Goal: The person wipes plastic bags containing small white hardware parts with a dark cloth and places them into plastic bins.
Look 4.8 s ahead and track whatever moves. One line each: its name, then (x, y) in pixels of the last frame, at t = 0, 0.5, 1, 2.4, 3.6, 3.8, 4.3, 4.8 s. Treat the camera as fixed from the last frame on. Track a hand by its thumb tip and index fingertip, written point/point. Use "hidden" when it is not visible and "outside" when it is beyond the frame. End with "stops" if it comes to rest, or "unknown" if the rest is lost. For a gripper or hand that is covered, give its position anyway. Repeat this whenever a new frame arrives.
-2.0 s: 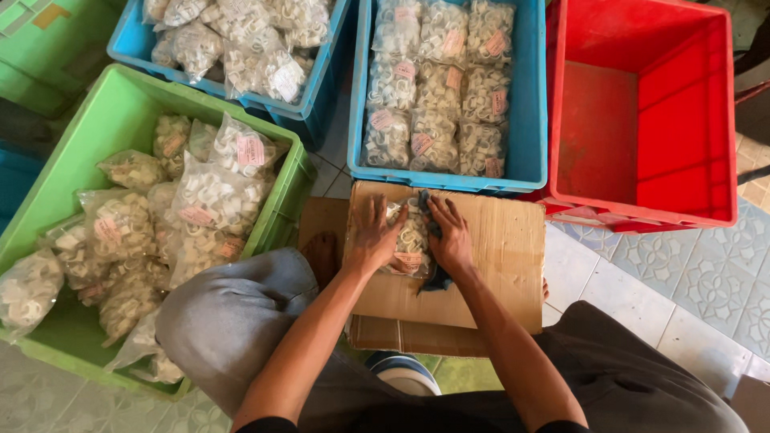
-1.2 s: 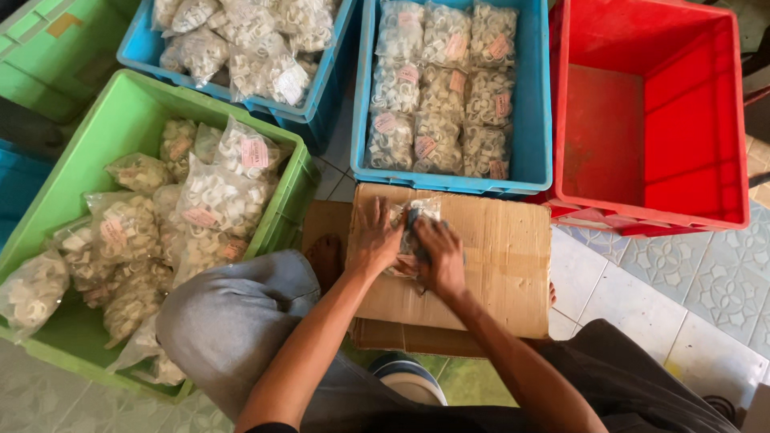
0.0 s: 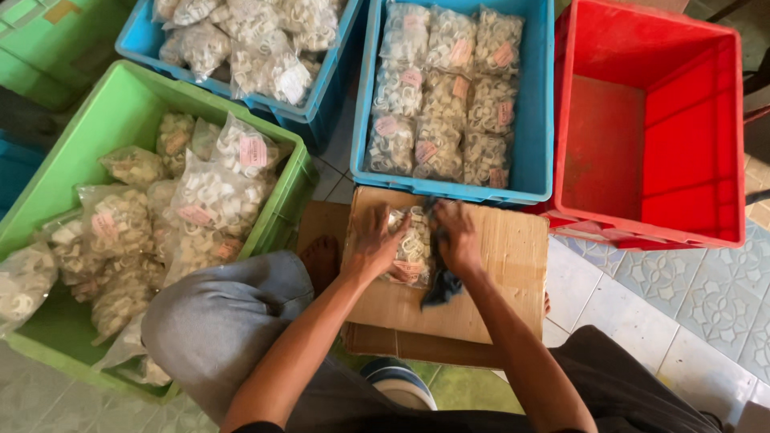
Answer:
clear plastic bag of white hardware parts: (408, 245) (407, 247) (407, 244) (410, 255) (427, 247) (422, 240) (428, 236) (428, 234)
dark cloth: (442, 267) (439, 276) (438, 276) (459, 287) (440, 298) (446, 289) (418, 296) (425, 291)
left hand: (402, 268)/(413, 214) (403, 249)/(412, 219) (396, 245)/(414, 218) (401, 254)/(419, 224) (415, 249)/(411, 223) (417, 244)/(389, 234) (397, 249)/(425, 215) (402, 259)/(426, 210)
right hand: (440, 232)/(435, 207) (432, 237)/(431, 213) (431, 234)/(432, 208) (475, 244)/(479, 233) (444, 260)/(448, 243) (467, 253)/(472, 240) (420, 278)/(435, 254) (441, 239)/(450, 220)

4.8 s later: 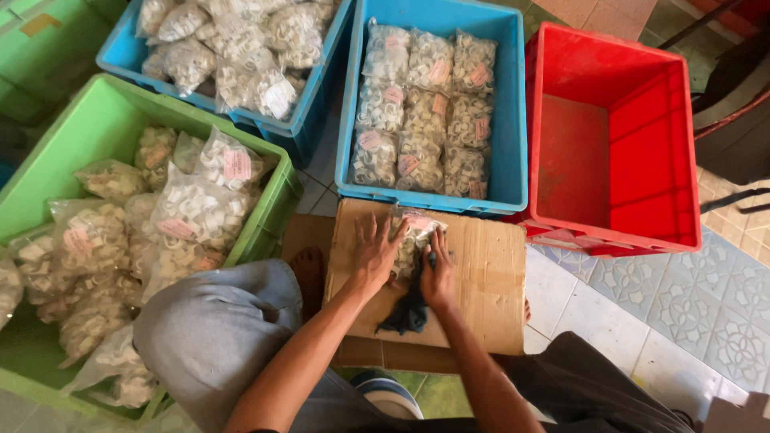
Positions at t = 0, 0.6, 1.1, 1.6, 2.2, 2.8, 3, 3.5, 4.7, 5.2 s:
clear plastic bag of white hardware parts: (411, 244) (415, 244) (408, 251) (412, 253) (412, 248) (420, 245) (431, 256) (397, 249) (395, 254) (400, 261)
dark cloth: (410, 301) (432, 294) (443, 265) (444, 253) (443, 262) (440, 301) (447, 278) (411, 268) (420, 257) (426, 281)
left hand: (387, 270)/(410, 221) (404, 285)/(399, 237) (422, 293)/(413, 249) (422, 287)/(417, 237) (411, 248)/(417, 234) (414, 249)/(417, 238) (433, 253)/(423, 248) (401, 255)/(398, 219) (390, 292)/(400, 237) (396, 293)/(402, 249)
right hand: (425, 248)/(432, 230) (433, 279)/(458, 253) (435, 248)/(448, 232) (435, 231)/(446, 216) (442, 229)/(453, 216) (456, 266)/(445, 279) (480, 254)/(461, 271) (400, 291)/(412, 256) (423, 260)/(419, 238) (424, 266)/(426, 242)

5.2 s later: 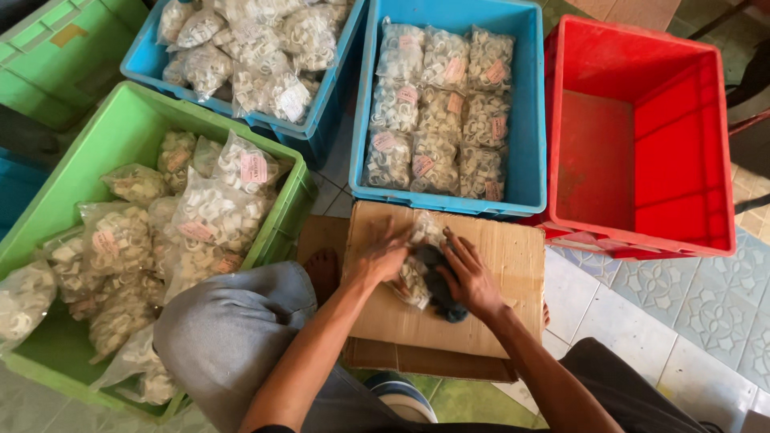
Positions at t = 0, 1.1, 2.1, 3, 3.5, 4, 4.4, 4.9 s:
clear plastic bag of white hardware parts: (413, 261) (415, 266) (427, 261) (431, 251) (425, 259) (428, 256) (423, 257) (424, 252)
dark cloth: (439, 283) (436, 271) (476, 265) (444, 313) (484, 294) (486, 289) (459, 253) (460, 280)
left hand: (408, 294)/(415, 250) (406, 265)/(406, 246) (412, 282)/(412, 236) (392, 284)/(403, 241) (419, 282)/(419, 250) (426, 283)/(405, 244) (415, 289)/(433, 236) (418, 273)/(433, 236)
right hand: (437, 267)/(439, 244) (426, 258)/(419, 233) (472, 237)/(479, 222) (426, 317)/(417, 283) (490, 259)/(490, 249) (489, 259)/(488, 250) (440, 233)/(445, 216) (449, 272)/(449, 247)

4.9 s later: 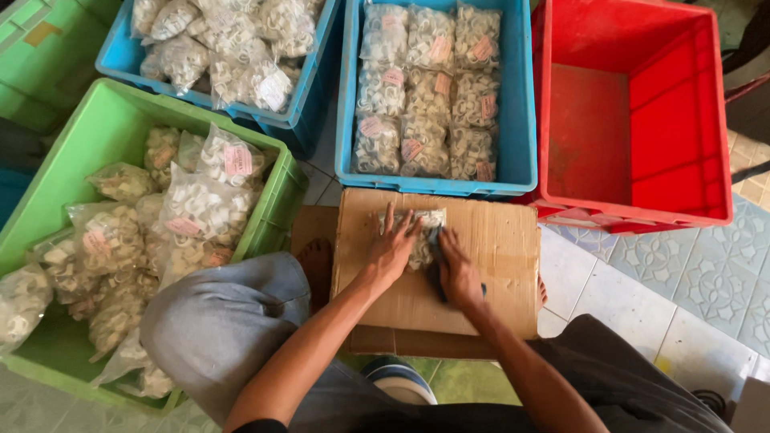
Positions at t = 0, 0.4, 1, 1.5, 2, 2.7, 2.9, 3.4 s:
clear plastic bag of white hardware parts: (414, 238) (410, 236) (421, 252) (418, 251) (418, 251) (441, 249) (445, 253) (436, 246)
dark cloth: (442, 265) (436, 252) (461, 249) (449, 254) (501, 243) stops
left hand: (409, 260)/(423, 221) (407, 252)/(415, 230) (423, 291)/(423, 220) (406, 260)/(423, 227) (418, 234)/(390, 223) (428, 258)/(418, 226) (432, 261)/(419, 225) (412, 291)/(417, 217)
right hand: (439, 257)/(438, 232) (423, 244)/(424, 221) (451, 222)/(455, 205) (456, 255)/(446, 231) (422, 252)/(439, 235) (479, 225)/(495, 225) (461, 253)/(497, 228) (437, 293)/(461, 212)

